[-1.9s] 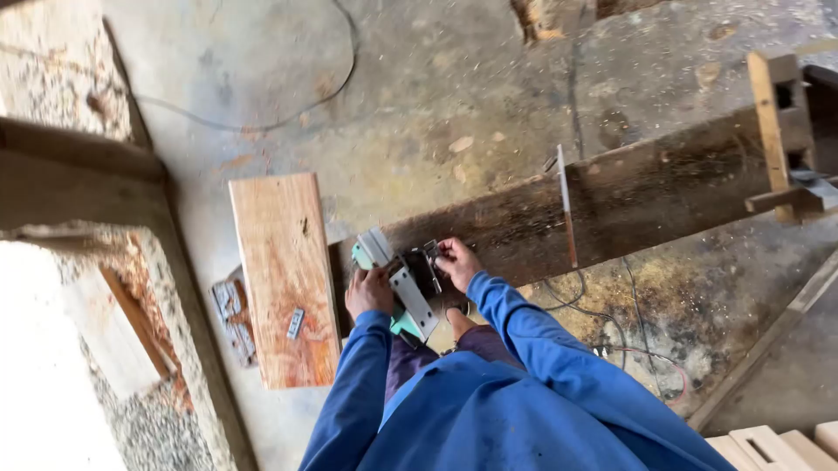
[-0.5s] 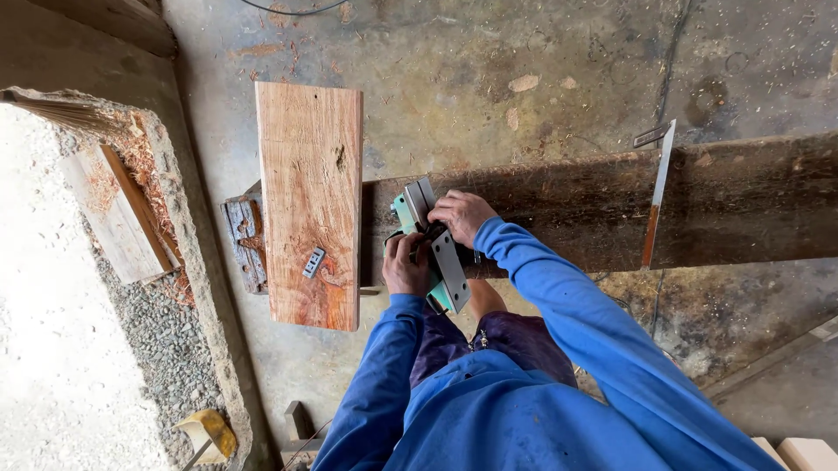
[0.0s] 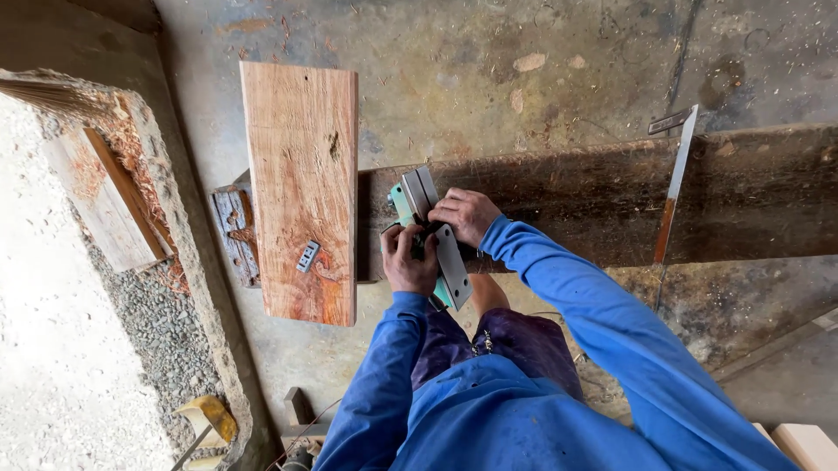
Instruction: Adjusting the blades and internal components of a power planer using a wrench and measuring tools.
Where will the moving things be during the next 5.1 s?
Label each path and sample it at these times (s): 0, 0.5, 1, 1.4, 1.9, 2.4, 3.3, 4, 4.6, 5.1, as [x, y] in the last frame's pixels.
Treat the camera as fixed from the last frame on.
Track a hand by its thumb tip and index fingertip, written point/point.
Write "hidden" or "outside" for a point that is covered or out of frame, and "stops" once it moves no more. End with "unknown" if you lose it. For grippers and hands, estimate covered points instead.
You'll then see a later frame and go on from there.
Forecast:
green power planer with silver base: [431, 241] [426, 235] [424, 225] [427, 228] [427, 222] [428, 218] [424, 216] [425, 214] stops
L-shaped chrome socket wrench: [475, 246] [475, 246] [475, 246] [475, 246] [475, 246] [468, 226] [444, 214] [462, 209] [474, 204] [463, 216]
left hand: [431, 237]/[417, 229] [422, 230]/[417, 227] [421, 224]/[415, 220] [418, 222]/[412, 222] [417, 219]/[411, 219] [412, 216]/[405, 215] [415, 217]/[409, 215] [413, 213]/[408, 216] stops
right hand: [450, 221]/[431, 216] [454, 214]/[439, 210] [446, 211]/[436, 207] [440, 203]/[433, 200] [442, 194]/[438, 181] [464, 229]/[479, 222] [454, 223]/[453, 209] [468, 215]/[472, 206] [465, 201]/[467, 191] [451, 210]/[450, 205]

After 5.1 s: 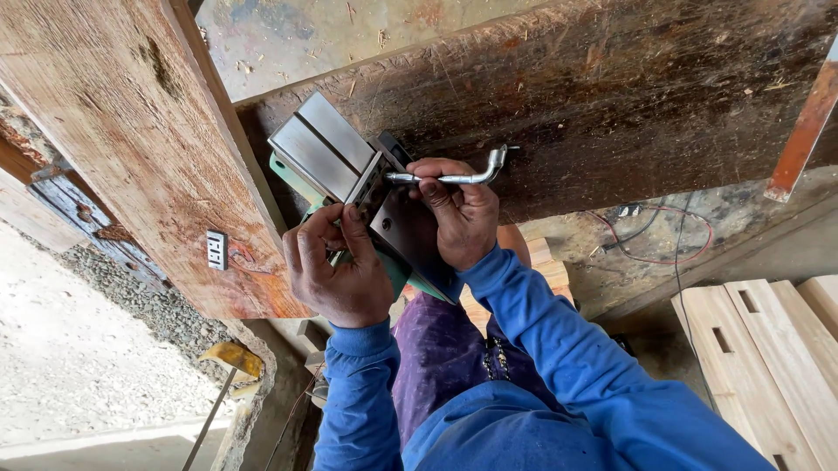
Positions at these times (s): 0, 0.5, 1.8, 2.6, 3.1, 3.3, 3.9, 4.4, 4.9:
green power planer with silver base: [368, 200] [371, 197] [366, 190] [363, 186] [361, 182] [362, 180] [361, 183] [368, 187] [374, 191]
L-shaped chrome socket wrench: [449, 179] [451, 159] [454, 184] [434, 172] [416, 171] [419, 198] [423, 208] [454, 154] [451, 157]
right hand: [425, 182]/[421, 171] [493, 140]/[433, 149] [450, 184]/[444, 175] [433, 183]/[427, 169] [453, 162]/[414, 157] [414, 200]/[404, 184] [431, 194]/[387, 187] [429, 167]/[425, 129] [395, 166]/[387, 152]

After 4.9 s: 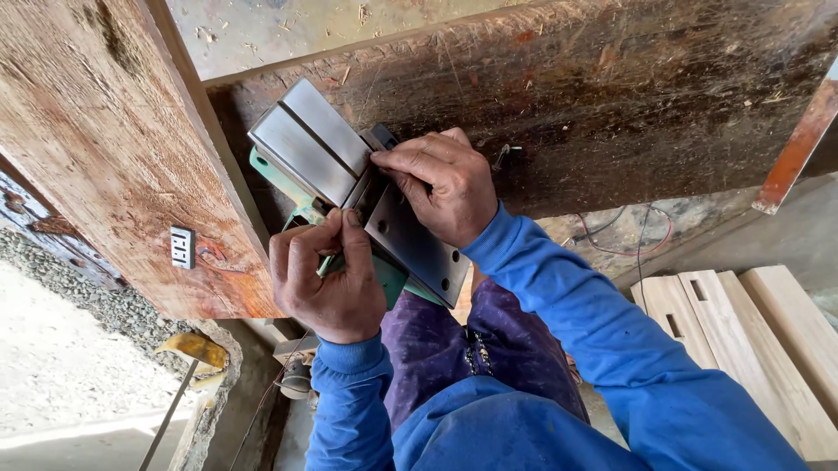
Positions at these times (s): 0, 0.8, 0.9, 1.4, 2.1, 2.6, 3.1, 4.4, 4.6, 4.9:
green power planer with silver base: [363, 199] [359, 197] [362, 194] [361, 192] [365, 194] [365, 196] [365, 198] [394, 230] [399, 229] [403, 227]
left hand: [347, 215]/[337, 220] [341, 217]/[334, 221] [341, 219]/[335, 221] [347, 212]/[331, 208] [347, 216]/[338, 218] [343, 214]/[313, 215] [313, 243]/[267, 201] [352, 292]/[349, 163] [354, 282]/[346, 167] [349, 282]/[336, 177]
right hand: [386, 171]/[378, 156] [388, 158]/[390, 146] [391, 156]/[391, 143] [397, 155]/[395, 140] [396, 155]/[391, 144] [395, 161]/[392, 146] [404, 265]/[429, 194] [464, 279]/[441, 195] [477, 275]/[451, 192] [483, 272]/[453, 186]

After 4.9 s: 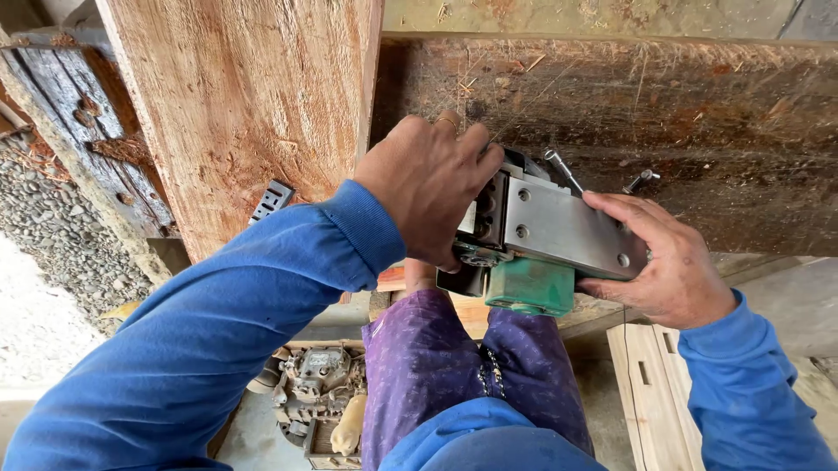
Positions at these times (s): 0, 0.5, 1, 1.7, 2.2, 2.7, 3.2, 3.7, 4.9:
L-shaped chrome socket wrench: [567, 174] [567, 174] [568, 164] [554, 152] [558, 132] [526, 167] [620, 110] [644, 121] [606, 87]
left hand: [450, 269]/[475, 155] [451, 275]/[505, 140] [453, 274]/[495, 137] [487, 256]/[492, 150] [488, 246]/[498, 156] [471, 239]/[482, 149] [465, 239]/[478, 127] [465, 241]/[474, 143] [466, 236]/[475, 135]
right hand: [586, 289]/[589, 196] [582, 287]/[587, 191] [563, 181]/[566, 141] [557, 160]/[569, 152] [552, 141]/[576, 131] [535, 180]/[530, 156] [513, 176]/[506, 170] [518, 171]/[518, 170] [518, 178]/[521, 174]

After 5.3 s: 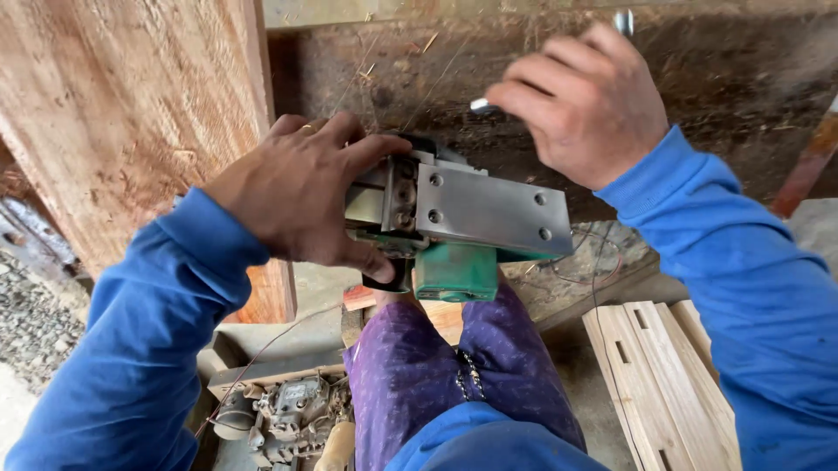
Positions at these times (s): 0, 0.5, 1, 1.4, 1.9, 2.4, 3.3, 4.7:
green power planer with silver base: [448, 216] [449, 204] [443, 216] [435, 218] [435, 213] [436, 211] [425, 223] [421, 220]
L-shaped chrome socket wrench: [557, 76] [561, 98] stops
small metal bolt: hidden [559, 149] [396, 188] [394, 186] [388, 177] [389, 192] hidden hidden
left hand: [395, 272]/[405, 132] [396, 264]/[394, 128] [391, 268]/[387, 129] [388, 267]/[378, 140] [390, 268]/[374, 141] [392, 262]/[376, 131] [399, 199]/[395, 175] [376, 189]/[385, 165]
right hand: [510, 102]/[498, 103] [588, 146]/[571, 137] [406, 202]/[398, 181] [418, 183]/[404, 181] [392, 200]/[391, 154] [402, 220]/[410, 137] [466, 238]/[480, 197] [460, 232]/[469, 198]

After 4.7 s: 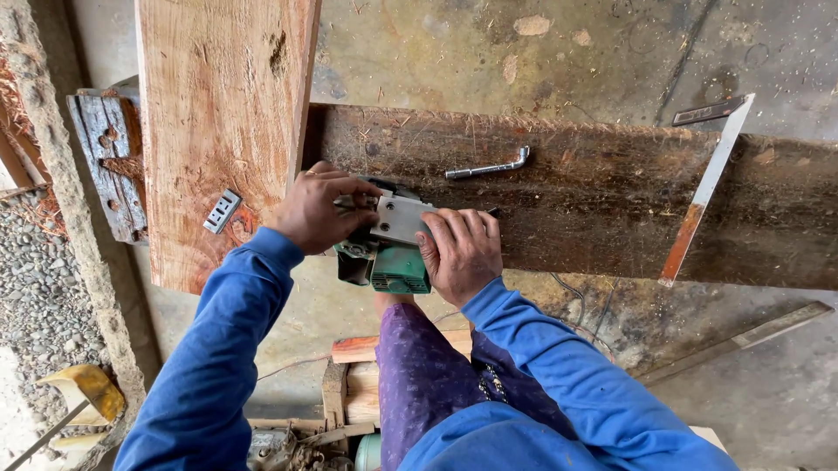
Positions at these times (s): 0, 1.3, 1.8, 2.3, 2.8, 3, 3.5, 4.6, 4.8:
green power planer with silver base: [394, 229] [358, 238] [387, 217] [362, 210] [377, 216] [367, 217] [371, 224] [354, 201] [357, 202]
left hand: [367, 207]/[375, 192] [317, 220]/[327, 208] unknown
right hand: [417, 234]/[427, 215] [402, 251]/[412, 230] [400, 241]/[412, 230] [407, 238]/[417, 223] [417, 227]/[428, 216] [407, 237]/[419, 222] [444, 269]/[480, 222] [432, 241]/[473, 200] [442, 240]/[481, 200]

